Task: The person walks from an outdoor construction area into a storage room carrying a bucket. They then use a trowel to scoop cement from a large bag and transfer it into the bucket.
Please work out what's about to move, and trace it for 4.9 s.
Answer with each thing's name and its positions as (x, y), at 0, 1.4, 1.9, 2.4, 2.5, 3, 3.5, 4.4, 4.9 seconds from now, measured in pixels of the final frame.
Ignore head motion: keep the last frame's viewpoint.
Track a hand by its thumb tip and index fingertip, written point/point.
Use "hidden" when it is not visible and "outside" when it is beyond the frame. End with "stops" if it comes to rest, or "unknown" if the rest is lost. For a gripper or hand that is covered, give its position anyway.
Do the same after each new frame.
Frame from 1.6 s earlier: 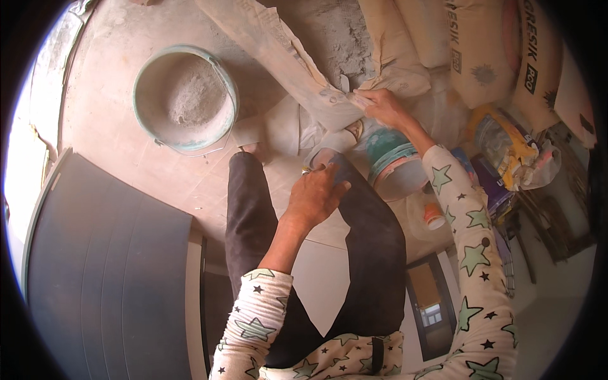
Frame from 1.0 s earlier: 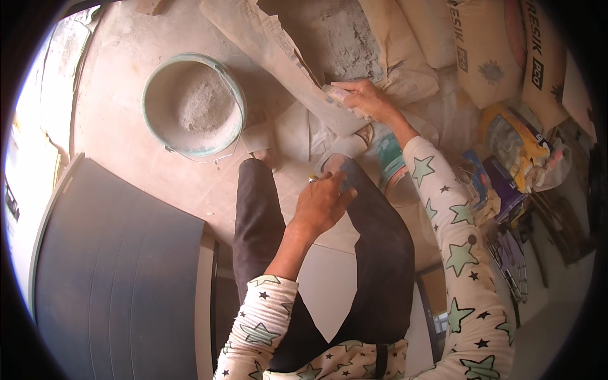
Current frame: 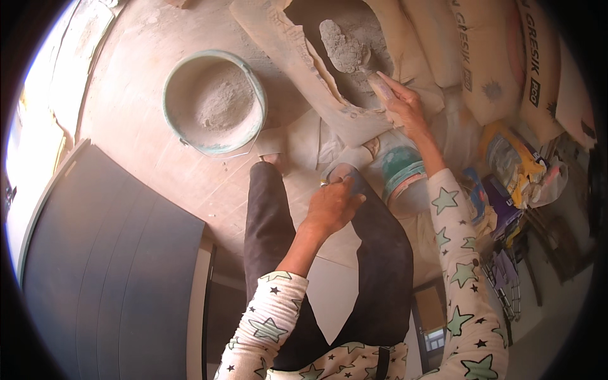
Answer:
metal trowel with wooden handle: (359, 65) (365, 61) (388, 78) (359, 90) (355, 88) (348, 80) (346, 57) (244, 96) (257, 88)
left hand: (362, 199)/(352, 182) (366, 194)/(356, 181) (370, 199)/(360, 182) (371, 204)/(361, 187) (374, 206)/(363, 189) (378, 213)/(368, 194) (373, 206)/(363, 188) (369, 197)/(358, 187) (372, 195)/(361, 183)
right hand: (388, 102)/(379, 75) (386, 109)/(382, 82) (394, 112)/(396, 90) (379, 112)/(372, 94) (378, 109)/(370, 91) (364, 94)/(352, 79) (374, 88)/(365, 67) (304, 118)/(279, 94) (321, 118)/(297, 91)

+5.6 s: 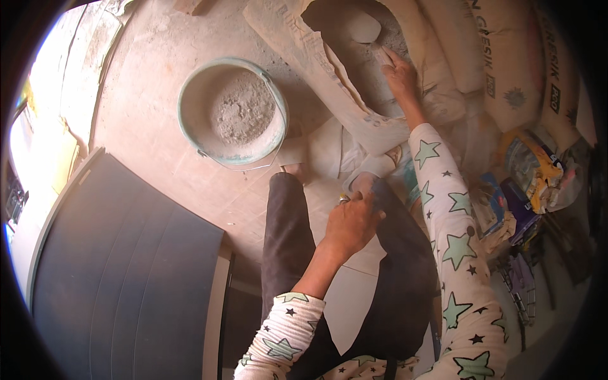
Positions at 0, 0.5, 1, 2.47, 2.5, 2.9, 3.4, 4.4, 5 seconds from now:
metal trowel with wooden handle: (370, 40) (352, 76) (344, 60) (259, 102) (267, 95) (372, 66) (359, 94) (325, 69) (270, 92)
left hand: (380, 214)/(370, 196) (383, 218)/(374, 198) (377, 213)/(367, 195) (370, 199)/(360, 186) (370, 199)/(360, 186) (371, 205)/(360, 194) (375, 211)/(366, 195) (368, 198)/(358, 186) (372, 198)/(362, 186)
right hand: (383, 67)/(382, 48) (362, 88)/(352, 73) (373, 87)/(360, 70) (310, 122)/(287, 102) (321, 121)/(299, 98) (392, 97)/(390, 76) (370, 104)/(358, 88) (368, 106)/(352, 79) (320, 118)/(303, 96)

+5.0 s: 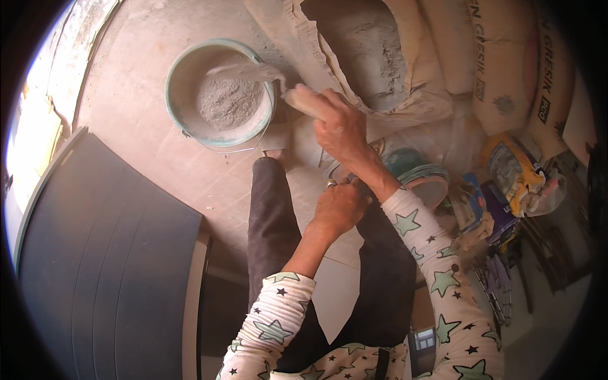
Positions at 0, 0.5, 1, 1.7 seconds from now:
metal trowel with wooden handle: (271, 80) (384, 91) (396, 82) (409, 71)
left hand: (366, 201)/(357, 186) (368, 198)/(358, 183) (369, 200)/(359, 184) (372, 212)/(363, 193)
right hand: (322, 114)/(307, 89) (377, 111)/(376, 108) (390, 78)/(393, 79) (398, 80)/(400, 77)

